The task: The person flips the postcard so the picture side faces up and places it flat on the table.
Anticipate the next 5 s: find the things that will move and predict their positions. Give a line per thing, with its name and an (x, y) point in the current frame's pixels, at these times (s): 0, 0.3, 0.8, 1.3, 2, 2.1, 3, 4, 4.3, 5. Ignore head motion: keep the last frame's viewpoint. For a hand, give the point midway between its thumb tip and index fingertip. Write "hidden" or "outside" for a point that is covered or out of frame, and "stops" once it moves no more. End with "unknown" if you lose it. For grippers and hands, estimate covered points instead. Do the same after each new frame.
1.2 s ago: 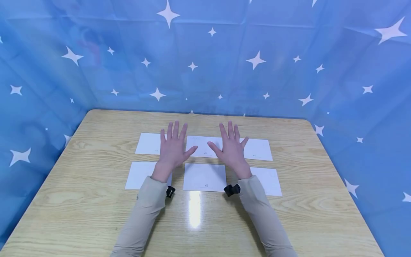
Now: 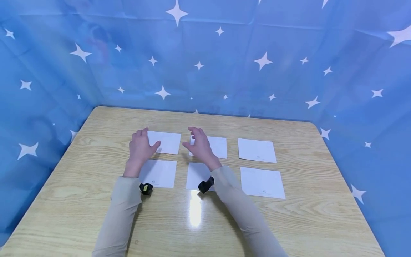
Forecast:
red postcard with large characters: (160, 143) (160, 143) (160, 143) (159, 143) (159, 143) (159, 143) (159, 135) stops
left hand: (157, 135) (147, 136) (149, 134) (151, 135) (150, 135) (149, 134) (146, 131) (145, 131) (144, 134) (145, 135)
right hand: (190, 135) (185, 136) (183, 136) (182, 138) (181, 139) (181, 138) (183, 132) (182, 130) (181, 132) (181, 138)

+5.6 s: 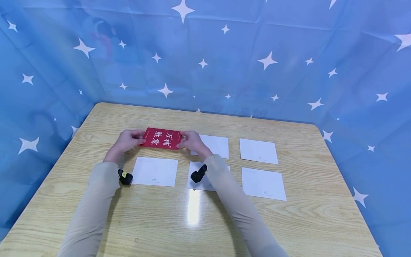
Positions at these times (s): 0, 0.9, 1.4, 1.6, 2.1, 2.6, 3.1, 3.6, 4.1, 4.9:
left hand: (149, 136) (150, 138) (150, 137) (152, 134) (171, 131) (191, 131) (201, 135) stops
right hand: (183, 138) (180, 144) (181, 140) (186, 135) (202, 132) (216, 133) (226, 137) (227, 140) stops

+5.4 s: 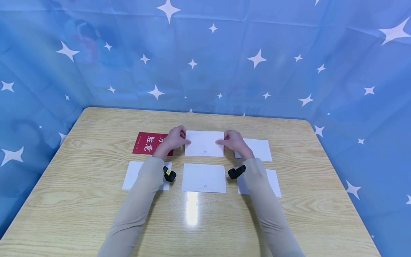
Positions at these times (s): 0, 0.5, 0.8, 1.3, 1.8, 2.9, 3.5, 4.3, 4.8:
left hand: (193, 138) (192, 135) (192, 134) (192, 135) (192, 137) (194, 141) (195, 145) (194, 149) (205, 136)
right hand: (226, 142) (229, 138) (229, 138) (228, 137) (229, 140) (225, 144) (224, 145) (223, 147) (236, 139)

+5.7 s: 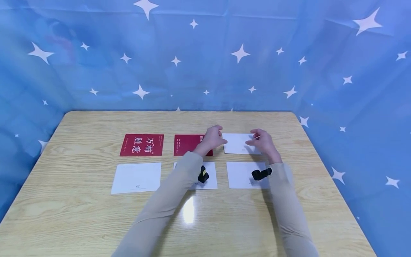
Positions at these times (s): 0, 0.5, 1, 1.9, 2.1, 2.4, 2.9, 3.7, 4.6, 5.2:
left hand: (230, 135) (231, 139) (231, 140) (233, 137) (233, 138) (235, 136) (234, 137) (234, 140) (235, 146) (234, 147)
right hand: (254, 137) (258, 140) (259, 140) (266, 142) (266, 143) (267, 142) (268, 140) (268, 143) (263, 145) (262, 145)

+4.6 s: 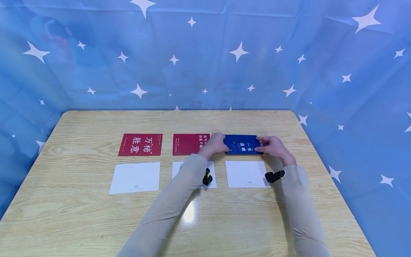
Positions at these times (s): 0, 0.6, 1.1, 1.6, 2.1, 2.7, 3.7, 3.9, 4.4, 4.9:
left hand: (234, 146) (233, 146) (230, 141) (217, 139) (202, 142) (178, 150) (134, 165) (126, 167) (121, 170) (121, 170)
right hand: (262, 144) (261, 144) (258, 141) (243, 143) (226, 144) (195, 155) (162, 167) (161, 167) (160, 169) (160, 171)

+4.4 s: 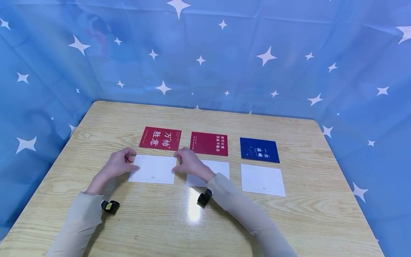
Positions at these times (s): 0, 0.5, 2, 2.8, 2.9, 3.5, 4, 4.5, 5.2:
left hand: (141, 161) (141, 161) (133, 163) (134, 168) (134, 167) (136, 166) (137, 166) (138, 168) (149, 161)
right hand: (177, 165) (177, 166) (178, 164) (176, 174) (176, 175) (175, 176) (174, 176) (173, 176) (189, 164)

